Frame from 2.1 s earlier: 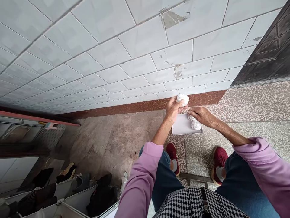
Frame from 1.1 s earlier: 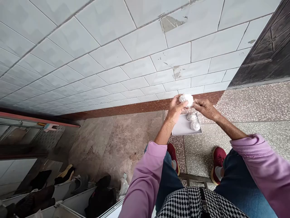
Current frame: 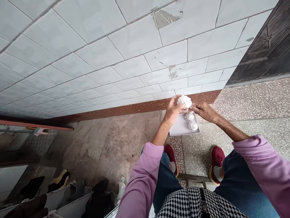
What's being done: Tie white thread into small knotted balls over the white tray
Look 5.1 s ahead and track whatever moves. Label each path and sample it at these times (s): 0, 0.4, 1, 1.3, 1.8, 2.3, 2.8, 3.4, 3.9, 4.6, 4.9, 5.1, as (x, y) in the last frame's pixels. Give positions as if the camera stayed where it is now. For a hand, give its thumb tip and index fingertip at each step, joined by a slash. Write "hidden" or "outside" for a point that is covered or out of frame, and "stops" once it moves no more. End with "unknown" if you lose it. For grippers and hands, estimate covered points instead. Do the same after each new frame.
large ball of white thread: (184, 102) (182, 103) (190, 108) (190, 106) (185, 106) (193, 110) (183, 104) (187, 108) (194, 112) (187, 102) (188, 105) (189, 106)
left hand: (187, 105)/(182, 98) (188, 106)/(182, 101) (192, 110)/(186, 105) (190, 107)/(185, 103) (190, 106)/(182, 105) (194, 110)/(189, 107) (184, 106)/(180, 100) (193, 107)/(184, 106) (195, 110)/(190, 108) (187, 105)/(180, 103) (188, 107)/(187, 102) (191, 110)/(190, 106)
right hand: (188, 106)/(193, 113) (186, 110)/(191, 116) (192, 102)/(196, 107) (193, 104)/(196, 109) (188, 107)/(194, 113) (193, 100)/(200, 107) (187, 110)/(191, 114) (189, 107)/(196, 113) (192, 102)/(200, 108) (187, 108)/(186, 108) (188, 109)/(188, 111) (189, 110)/(190, 112)

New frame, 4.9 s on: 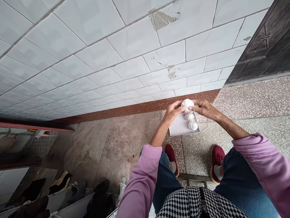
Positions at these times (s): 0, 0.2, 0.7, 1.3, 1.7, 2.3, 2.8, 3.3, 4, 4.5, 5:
large ball of white thread: (188, 105) (188, 106) (182, 103) (192, 110) (186, 104) (191, 110) (184, 102) (183, 105) (181, 101) (190, 110) (182, 101)
left hand: (187, 107)/(186, 102) (190, 109)/(189, 106) (184, 103)/(180, 102) (194, 113)/(190, 108) (186, 106)/(183, 100) (192, 114)/(190, 106) (185, 105)/(181, 98) (188, 109)/(181, 102) (183, 103)/(176, 99) (192, 113)/(189, 105) (184, 104)/(178, 99)
right hand: (188, 108)/(188, 110) (188, 110)/(189, 112) (186, 112)/(188, 117) (191, 101)/(200, 106) (188, 103)/(193, 108) (193, 99)/(199, 106) (186, 106)/(190, 112) (188, 106)/(191, 112) (184, 111)/(190, 117) (195, 99)/(198, 106) (186, 107)/(192, 113)

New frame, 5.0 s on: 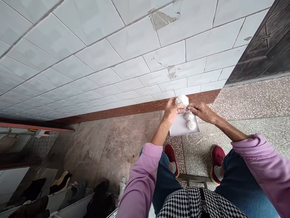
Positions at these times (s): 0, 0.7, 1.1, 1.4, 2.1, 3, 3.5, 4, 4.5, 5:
large ball of white thread: (182, 101) (190, 110) (189, 112) (191, 112) (185, 109) (180, 102) (194, 113) (182, 102) (192, 111) (182, 102)
left hand: (184, 104)/(178, 99) (192, 111)/(189, 106) (193, 114)/(189, 106) (193, 114)/(189, 105) (191, 111)/(182, 107) (181, 101)/(178, 99) (195, 116)/(193, 108) (185, 104)/(181, 99) (192, 115)/(190, 106) (185, 104)/(181, 98)
right hand: (186, 107)/(192, 113) (191, 99)/(197, 106) (189, 101)/(196, 107) (190, 102)/(195, 107) (190, 104)/(193, 109) (184, 114)/(187, 119) (194, 100)/(199, 107) (184, 112)/(188, 118) (193, 98)/(197, 106) (185, 109)/(191, 115)

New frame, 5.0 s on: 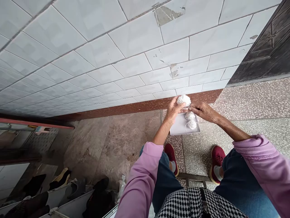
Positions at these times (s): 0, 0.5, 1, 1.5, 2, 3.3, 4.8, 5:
large ball of white thread: (184, 101) (194, 112) (192, 109) (183, 102) (180, 101) (197, 112) (183, 101) (183, 102)
left hand: (187, 103)/(183, 97) (197, 116)/(195, 106) (193, 108)/(190, 105) (184, 101)/(178, 100) (180, 99)/(175, 100) (195, 107)/(195, 109) (183, 102)/(181, 98) (185, 102)/(181, 98)
right hand: (187, 108)/(193, 114) (196, 99)/(199, 106) (193, 98)/(197, 105) (184, 111)/(189, 118) (187, 116)/(191, 122) (196, 97)/(199, 105) (187, 108)/(193, 114) (186, 112)/(189, 118)

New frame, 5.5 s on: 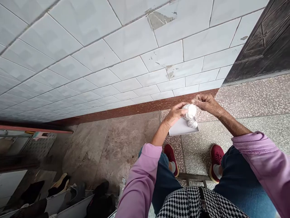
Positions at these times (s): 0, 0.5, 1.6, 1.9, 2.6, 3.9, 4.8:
large ball of white thread: (189, 111) (132, 96) (170, 105) (176, 111) (179, 105) (179, 106) (175, 104)
left hand: (188, 111)/(190, 105) (129, 96)/(129, 94) (170, 105)/(167, 103) (180, 114)/(176, 108) (183, 109)/(176, 100) (179, 109)/(175, 102) (175, 104)/(176, 103)
right hand: (191, 100)/(198, 106) (199, 94)/(208, 100) (176, 116)/(179, 121) (178, 115)/(185, 119) (181, 122)/(187, 125) (179, 112)/(186, 115) (178, 117)/(179, 119)

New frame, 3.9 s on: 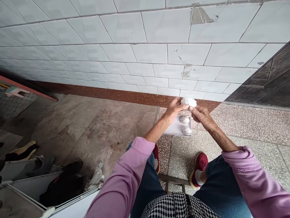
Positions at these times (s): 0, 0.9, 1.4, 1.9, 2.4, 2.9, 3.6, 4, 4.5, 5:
large ball of white thread: (188, 103) (184, 101) (190, 111) (188, 105) (185, 107) (190, 111) (186, 104) (184, 105) (193, 113) (185, 103)
left hand: (189, 106)/(185, 99) (186, 100)/(184, 101) (194, 110)/(190, 113) (189, 105)/(187, 101) (188, 110)/(185, 105) (195, 113)/(190, 110) (189, 106)/(185, 101) (189, 108)/(184, 104) (195, 116)/(194, 112) (187, 103)/(186, 101)
right hand: (188, 108)/(192, 114) (186, 112)/(183, 116) (197, 104)/(202, 112) (190, 107)/(194, 114) (192, 109)/(193, 115) (197, 104)/(202, 111) (188, 109)/(192, 114) (188, 111)/(187, 116) (196, 104)/(201, 111) (189, 108)/(190, 113)

